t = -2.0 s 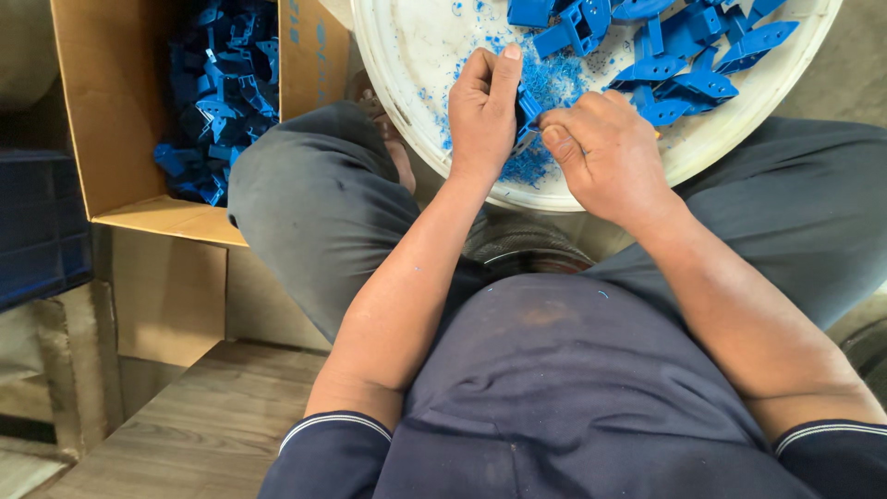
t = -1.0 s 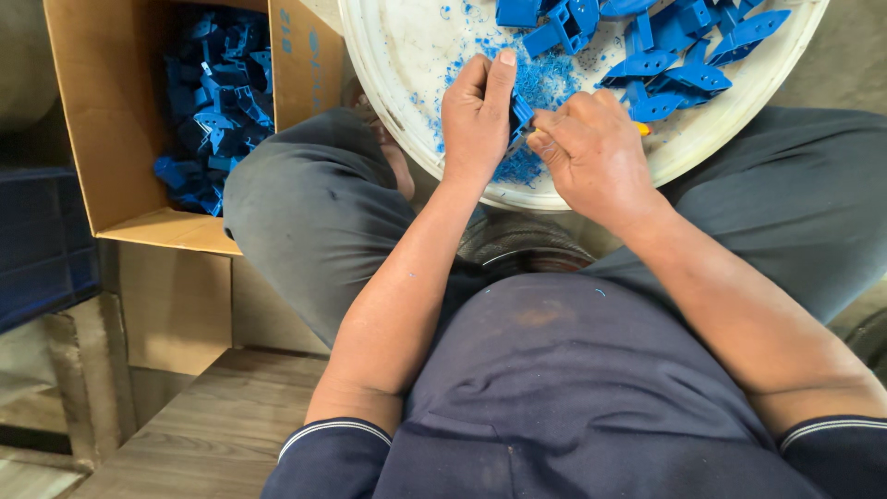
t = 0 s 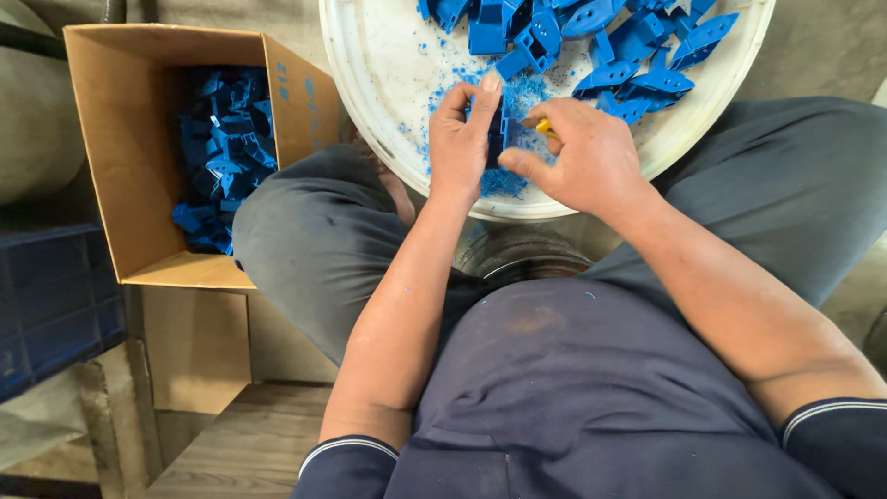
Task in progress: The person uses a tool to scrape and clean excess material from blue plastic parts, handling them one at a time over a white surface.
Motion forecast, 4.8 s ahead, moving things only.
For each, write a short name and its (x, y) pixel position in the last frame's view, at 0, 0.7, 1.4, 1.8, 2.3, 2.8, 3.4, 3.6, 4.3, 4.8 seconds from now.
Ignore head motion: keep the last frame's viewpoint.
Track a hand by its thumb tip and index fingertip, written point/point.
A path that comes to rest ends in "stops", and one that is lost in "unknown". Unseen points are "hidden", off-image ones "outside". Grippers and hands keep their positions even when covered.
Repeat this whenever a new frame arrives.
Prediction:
yellow-handled scraping knife: (545, 126) (534, 131) (526, 144) (522, 158) (526, 148) (528, 146) (530, 153) (534, 148) (536, 134) (535, 136)
left hand: (493, 82)/(495, 109) (504, 89)/(502, 117) (500, 84)/(498, 115) (495, 82)/(493, 113) (498, 81)/(493, 114) (495, 77)/(492, 114) (487, 73)/(490, 107) (475, 72)/(486, 101) (491, 69)/(486, 105) (497, 72)/(489, 109)
right hand: (504, 164)/(533, 122) (494, 187)/(534, 135) (493, 186)/(530, 148) (493, 183)/(529, 163) (492, 180)/(533, 154) (491, 179)/(534, 149) (490, 176)/(544, 160) (490, 168)/(530, 149) (495, 164)/(538, 138) (495, 166)/(538, 136)

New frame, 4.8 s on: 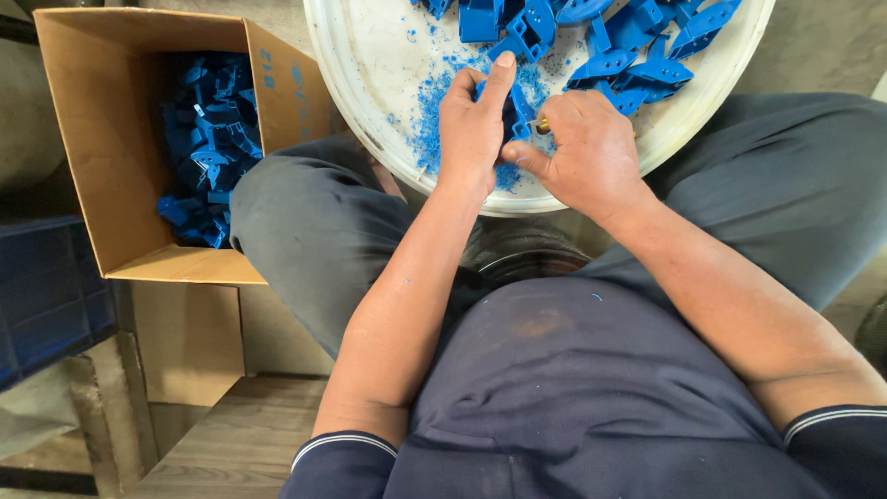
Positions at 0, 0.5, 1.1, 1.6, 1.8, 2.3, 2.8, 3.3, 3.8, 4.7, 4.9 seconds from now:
yellow-handled scraping knife: (543, 125) (543, 152) (549, 132) (545, 140) (552, 105) (538, 101) (549, 142) (554, 122) (542, 139) (556, 120) (565, 107)
left hand: (506, 58)/(496, 96) (507, 58)/(497, 92) (500, 58)/(495, 89) (506, 59)/(500, 88) (499, 58)/(501, 91) (517, 65)/(509, 100) (501, 57)/(501, 89) (458, 58)/(489, 80) (458, 60)/(494, 88) (492, 64)/(481, 97) (500, 76)/(488, 88)
right hand: (502, 156)/(546, 125) (508, 163)/(553, 165) (513, 142)/(550, 148) (517, 144)/(550, 156) (566, 100)/(568, 109) (542, 99)/(558, 98) (519, 169)/(551, 131) (510, 164)/(546, 125) (503, 164)/(546, 141) (523, 131)/(541, 132) (540, 115)/(549, 128)

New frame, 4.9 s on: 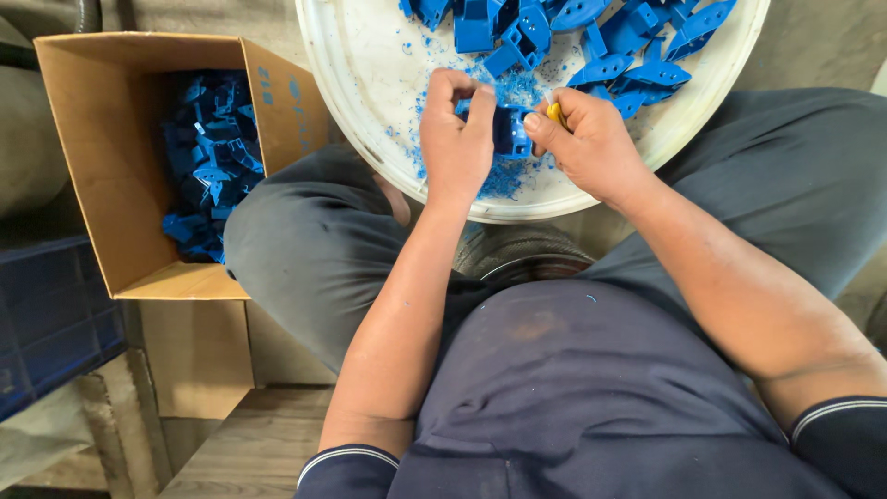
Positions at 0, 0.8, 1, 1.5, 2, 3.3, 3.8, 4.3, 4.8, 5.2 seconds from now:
blue plastic part: (507, 129) (508, 142) (508, 142) (507, 137) (505, 132) (511, 124) (514, 124) (517, 126) (526, 125) (523, 129)
yellow-handled scraping knife: (553, 112) (541, 127) (541, 128) (537, 144) (535, 158) (554, 120) (552, 120) (552, 124) (567, 108) (560, 114)
left hand: (486, 84)/(475, 96) (496, 94)/(487, 87) (497, 93)/(489, 88) (494, 88)/(484, 84) (488, 87)/(479, 83) (480, 82)/(507, 108) (480, 81)/(505, 109) (487, 82)/(506, 113) (501, 90)/(515, 106) (500, 92)/(513, 109)
right hand: (529, 121)/(539, 133) (502, 197)/(539, 137) (496, 191)/(541, 137) (494, 180)/(544, 153) (494, 174)/(549, 167) (504, 157)/(548, 128) (504, 159)/(550, 127) (503, 157)/(553, 135) (519, 143)/(560, 114) (512, 170)/(556, 122)

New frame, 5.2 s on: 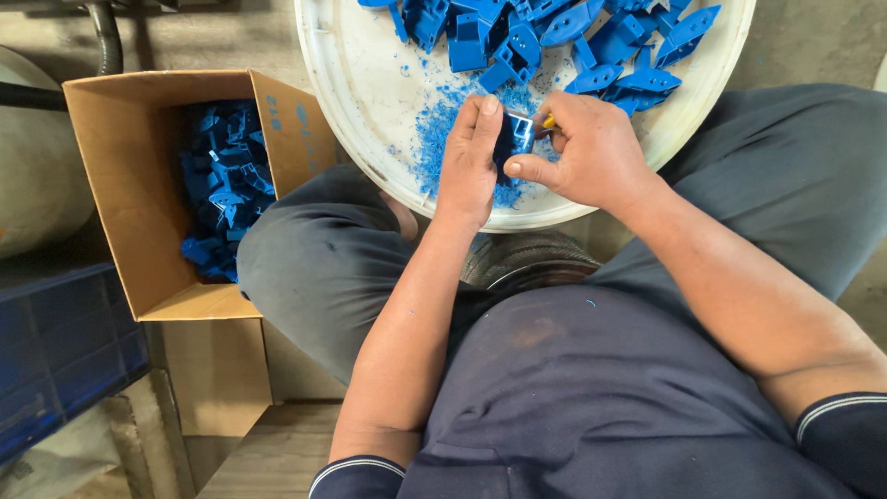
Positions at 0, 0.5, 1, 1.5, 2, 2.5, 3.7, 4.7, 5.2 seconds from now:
yellow-handled scraping knife: (549, 122) (548, 125) (546, 129) (547, 127) (546, 126) (542, 132) (536, 128) (532, 146) (542, 129)
left hand: (489, 104)/(503, 120) (489, 102)/(502, 122) (491, 102)/(501, 121) (491, 102)/(501, 121) (490, 102)/(500, 121) (491, 100)/(499, 123) (478, 102)/(489, 126) (478, 103)/(490, 120) (472, 101)/(482, 117)
right hand: (505, 179)/(546, 130) (502, 176)/(546, 130) (500, 174)/(549, 138) (498, 170)/(543, 131) (497, 169)/(544, 133) (497, 167)/(542, 135) (499, 163)/(540, 129) (499, 157)/(542, 154) (503, 159)/(540, 137)

